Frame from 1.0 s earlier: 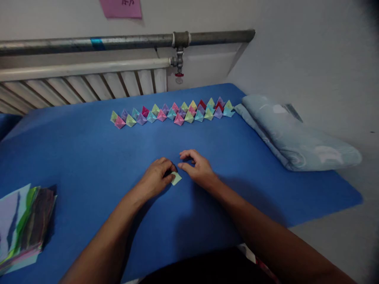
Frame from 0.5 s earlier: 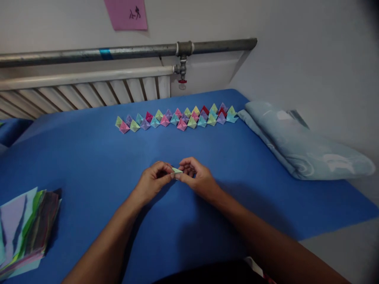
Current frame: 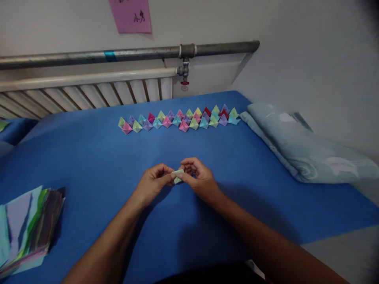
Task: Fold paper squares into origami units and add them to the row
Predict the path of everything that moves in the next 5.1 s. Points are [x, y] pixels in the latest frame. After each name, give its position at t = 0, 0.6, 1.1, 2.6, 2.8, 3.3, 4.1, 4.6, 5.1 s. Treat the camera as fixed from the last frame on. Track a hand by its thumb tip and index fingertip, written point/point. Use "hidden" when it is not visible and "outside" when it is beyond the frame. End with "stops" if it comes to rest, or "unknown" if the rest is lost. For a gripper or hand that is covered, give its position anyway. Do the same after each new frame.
right hand: [179, 173]/[182, 166] [180, 173]/[182, 176] [180, 176]/[185, 181] [185, 175]/[185, 178] stops

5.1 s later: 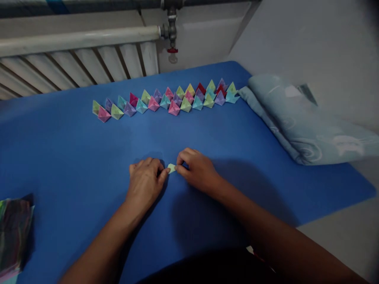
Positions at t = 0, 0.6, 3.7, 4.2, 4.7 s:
left hand: [167, 167]/[163, 172] [162, 180]/[169, 170] [167, 176]/[168, 175] [167, 176]/[168, 176] [170, 173]/[170, 176]

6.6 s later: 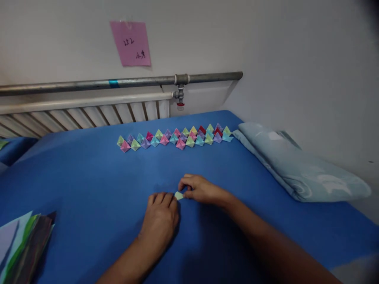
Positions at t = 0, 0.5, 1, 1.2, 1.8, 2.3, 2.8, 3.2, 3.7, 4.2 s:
light green folded origami paper: [178, 196] [179, 196] [178, 196] [178, 198] [180, 202] [179, 203] [179, 198] [177, 191] [172, 191] [169, 191]
left hand: [174, 205]/[177, 201] [175, 197]/[175, 195] [175, 199]/[176, 194] [175, 203]/[176, 196] [176, 199]/[177, 199] [176, 198]/[178, 203] [170, 194]/[172, 197] [174, 194]/[170, 187] [170, 192]/[170, 188] [166, 192]/[167, 187]
right hand: [186, 196]/[181, 194] [185, 195]/[181, 194] [187, 196]/[181, 195] [191, 193]/[181, 195] [180, 199]/[179, 200] [181, 198]/[180, 204] [187, 193]/[186, 199] [185, 190]/[185, 194] [181, 194]/[182, 200] [177, 197]/[180, 201]

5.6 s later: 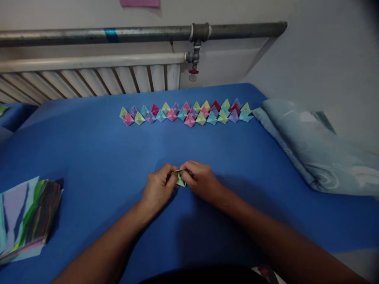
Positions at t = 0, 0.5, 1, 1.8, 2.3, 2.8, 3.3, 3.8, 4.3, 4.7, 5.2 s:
light green folded origami paper: [180, 177] [174, 169] [177, 166] [177, 178] [179, 175] [179, 178] [179, 180] [180, 179] [180, 176] [179, 172] [180, 172]
left hand: [176, 173]/[180, 175] [174, 165]/[173, 162] [177, 168]/[173, 160] [177, 173]/[181, 172] [176, 169]/[177, 173] [175, 171]/[178, 174] [176, 172]/[178, 174] [178, 171]/[179, 176] [178, 170]/[180, 171] [169, 168]/[172, 165] [169, 175]/[178, 174]
right hand: [184, 171]/[183, 177] [184, 169]/[181, 165] [187, 168]/[183, 160] [185, 171]/[181, 166] [185, 170]/[181, 171] [184, 173]/[178, 175] [182, 172]/[180, 177] [183, 171]/[182, 178] [185, 168]/[182, 174] [187, 167]/[184, 166] [191, 175]/[181, 179]

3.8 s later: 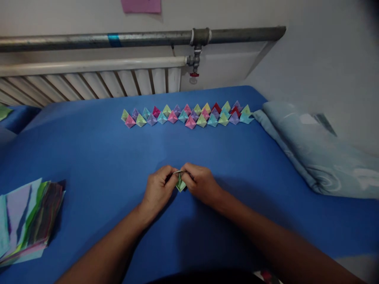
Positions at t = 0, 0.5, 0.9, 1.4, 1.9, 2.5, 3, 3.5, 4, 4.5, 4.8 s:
left hand: [179, 173]/[180, 178] [179, 172]/[181, 173] [170, 170]/[173, 167] [170, 176]/[179, 175] [171, 181]/[182, 179] [173, 183]/[180, 183] [178, 185]/[181, 180] [179, 184]/[181, 182] [179, 184]/[180, 184] [171, 181]/[180, 178] [170, 182]/[182, 178]
right hand: [184, 173]/[183, 180] [186, 170]/[183, 176] [187, 169]/[185, 168] [191, 177]/[182, 181] [192, 180]/[183, 181] [191, 180]/[182, 180] [191, 184]/[183, 183] [188, 182]/[186, 185] [186, 181]/[187, 187] [193, 179]/[182, 179] [193, 179]/[183, 179]

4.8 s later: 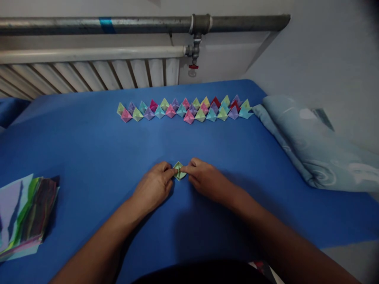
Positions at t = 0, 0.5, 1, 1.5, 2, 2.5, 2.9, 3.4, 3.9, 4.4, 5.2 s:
left hand: [168, 177]/[180, 173] [171, 176]/[179, 172] [161, 167]/[168, 166] [163, 165]/[168, 163] [172, 169]/[177, 161] [174, 172]/[177, 169] [170, 167]/[178, 168] [169, 168]/[175, 162] [172, 174]/[182, 173] [174, 179]/[180, 180] [177, 182]/[179, 182]
right hand: [191, 174]/[180, 174] [191, 174]/[182, 173] [198, 166]/[188, 168] [180, 180]/[179, 181] [193, 182]/[190, 189] [195, 173]/[186, 173] [189, 177]/[179, 168] [193, 168]/[182, 160] [189, 176]/[184, 179] [192, 178]/[185, 178] [188, 182]/[185, 186]

